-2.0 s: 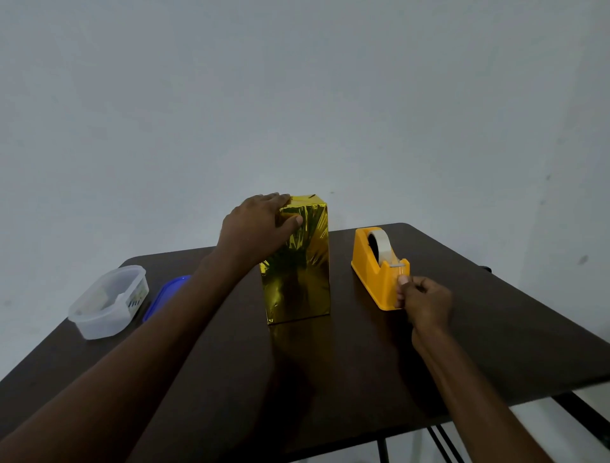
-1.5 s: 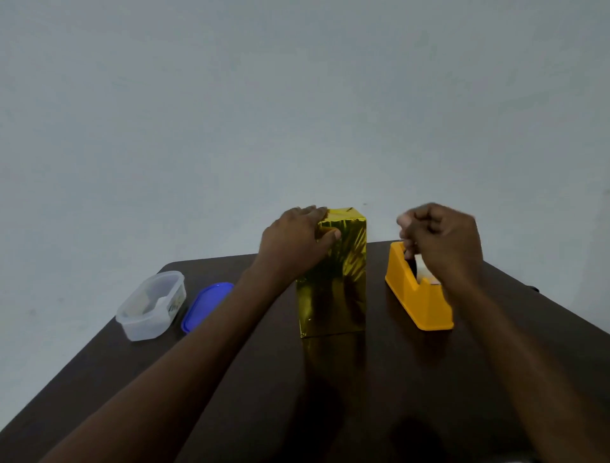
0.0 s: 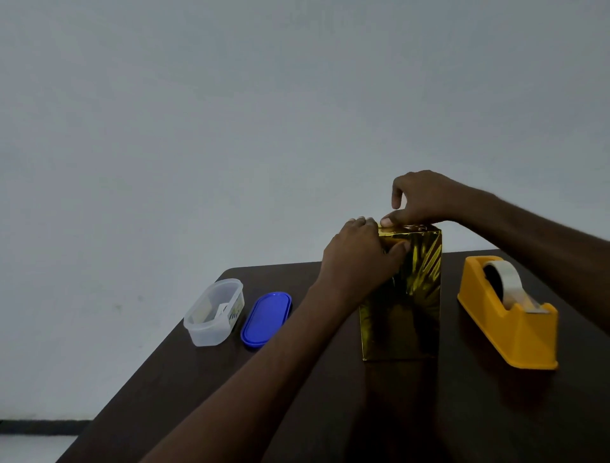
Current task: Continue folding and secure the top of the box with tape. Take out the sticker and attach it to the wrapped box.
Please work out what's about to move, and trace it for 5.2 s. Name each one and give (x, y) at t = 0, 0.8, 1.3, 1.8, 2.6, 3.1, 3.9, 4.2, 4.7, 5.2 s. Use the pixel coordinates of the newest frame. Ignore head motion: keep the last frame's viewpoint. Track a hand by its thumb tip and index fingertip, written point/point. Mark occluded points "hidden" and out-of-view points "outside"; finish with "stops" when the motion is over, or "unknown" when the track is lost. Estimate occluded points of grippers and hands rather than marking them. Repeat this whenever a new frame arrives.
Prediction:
gold foil wrapped box: (401, 294) (399, 293) (398, 293) (402, 292) (372, 287) (366, 323) stops
left hand: (404, 240)/(376, 237) (383, 203)/(370, 224) (389, 209)/(380, 217) (367, 200)/(374, 216) (338, 256)/(346, 257) (341, 298)/(345, 311) (230, 306)/(220, 289) (219, 308)/(217, 318) (223, 309)/(227, 295) (224, 315)/(233, 298)
right hand: (379, 220)/(399, 211) (392, 217)/(397, 229) (401, 222)/(403, 225) (421, 206)/(413, 223) (391, 255)/(401, 264) (388, 291)/(394, 309) (225, 342)/(250, 298) (220, 350)/(247, 314) stops

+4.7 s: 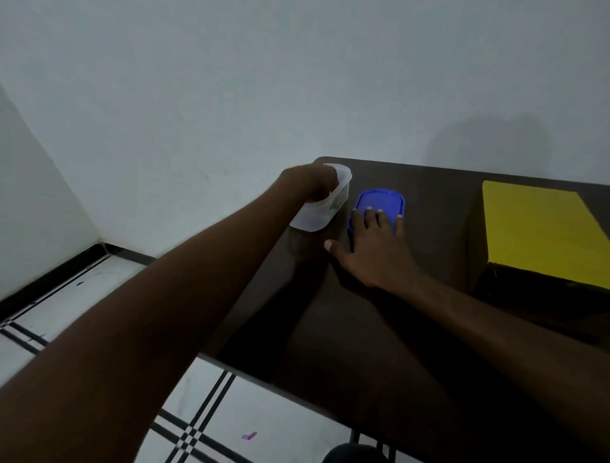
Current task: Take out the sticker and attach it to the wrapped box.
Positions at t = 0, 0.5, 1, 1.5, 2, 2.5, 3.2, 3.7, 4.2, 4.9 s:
white sticker with red picture: hidden hidden (327, 194) (338, 161) (492, 105) (605, 118) outside outside outside outside
left hand: (326, 195)/(329, 181) (327, 202)/(336, 186) (325, 193)/(334, 184) (332, 141)/(332, 142) (481, 113)/(485, 104) (601, 105)/(594, 108) outside/(598, 129) outside outside outside
right hand: (328, 240)/(356, 207) (329, 240)/(356, 207) (329, 238)/(357, 206) (364, 203)/(363, 204) (511, 96)/(485, 120) outside/(600, 118) outside outside outside outside

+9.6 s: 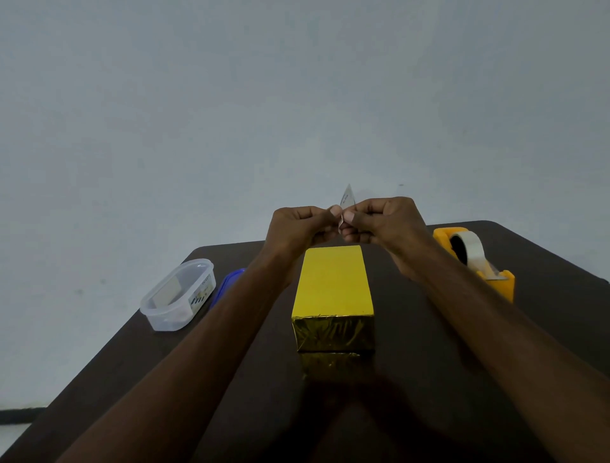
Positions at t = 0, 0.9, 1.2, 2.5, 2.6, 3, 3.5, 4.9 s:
white sticker with red picture: (347, 204) (346, 211) (347, 211) (329, 248) (331, 252) (327, 268) (329, 237) (335, 256)
left hand: (335, 213)/(337, 224) (336, 211)/(338, 227) (336, 211)/(337, 226) (260, 292)/(249, 299) (274, 269)/(265, 281) (310, 240)/(306, 245) (300, 233)/(301, 233) (313, 254)/(302, 261)
right hand: (349, 215)/(344, 218) (344, 215)/(341, 222) (349, 219)/(345, 223) (343, 233)/(336, 233) (338, 231)/(337, 234) (325, 239)/(325, 239) (348, 235)/(350, 243) (348, 252)/(364, 247)

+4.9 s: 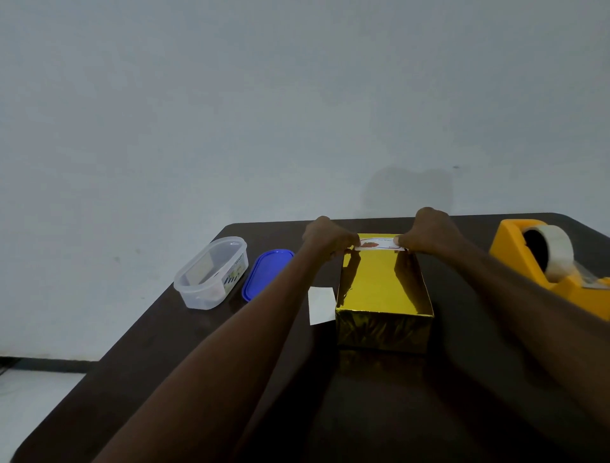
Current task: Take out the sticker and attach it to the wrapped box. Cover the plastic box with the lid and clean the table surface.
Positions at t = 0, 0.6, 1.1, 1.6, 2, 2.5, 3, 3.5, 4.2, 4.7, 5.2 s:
yellow tape dispenser: (552, 269) (552, 269) (552, 269) (552, 269) (552, 269) (552, 269) (552, 269) (552, 269) (552, 269) (552, 269) (534, 278)
blue oval lid: (266, 274) (266, 274) (275, 275) (231, 275) (196, 247) (197, 264) (206, 260) (213, 246) stops
clear plastic container: (212, 273) (212, 273) (212, 273) (212, 273) (212, 273) (211, 283) (215, 281) (217, 267) (217, 261) stops
left hand: (357, 240)/(344, 246) (362, 248)/(355, 242) (305, 280)/(281, 279) (244, 247)/(230, 248) (195, 237)/(198, 237) (198, 262)/(193, 263) (200, 261)/(190, 267) (193, 254)/(198, 254) (226, 211)/(229, 217) (437, 200)/(433, 222) (498, 216)/(506, 257)
right hand: (397, 240)/(417, 237) (397, 251)/(398, 235) (323, 233)/(329, 224) (279, 259)/(293, 256) (232, 252)/(244, 245) (227, 264)/(239, 262) (231, 262)/(237, 262) (220, 254)/(232, 250) (264, 221)/(281, 216) (486, 248)/(531, 208) (545, 297)/(561, 288)

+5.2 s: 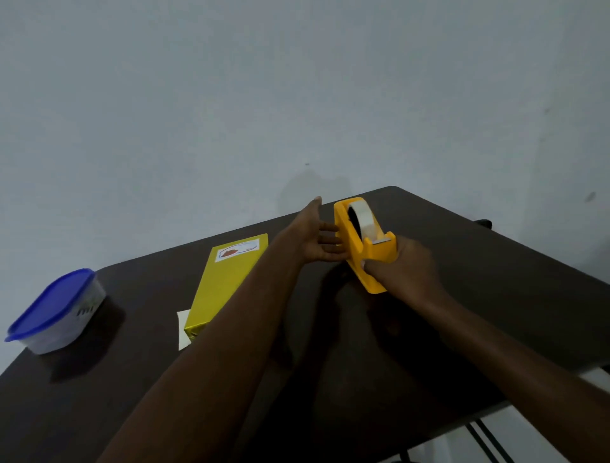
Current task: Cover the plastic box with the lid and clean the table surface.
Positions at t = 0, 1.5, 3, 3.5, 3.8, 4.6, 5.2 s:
gold foil wrapped box: (225, 284) (225, 284) (247, 235) (238, 223) stops
yellow tape dispenser: (365, 243) (419, 220) stops
white sticker backing paper: (183, 328) (183, 328) (183, 328) (183, 328) (194, 319) (157, 220) (208, 43)
left hand: (325, 199)/(343, 232) (324, 168)/(339, 193) (238, 221)/(230, 217) (206, 247)/(207, 240) (197, 315)/(199, 292) (157, 226)/(162, 228) (220, 62)/(214, 54)
right hand: (360, 258)/(373, 247) (382, 190)/(393, 178) (248, 226)/(255, 214) (220, 221)/(227, 205) (191, 286)/(192, 266) (168, 235)/(167, 234) (232, 74)/(234, 82)

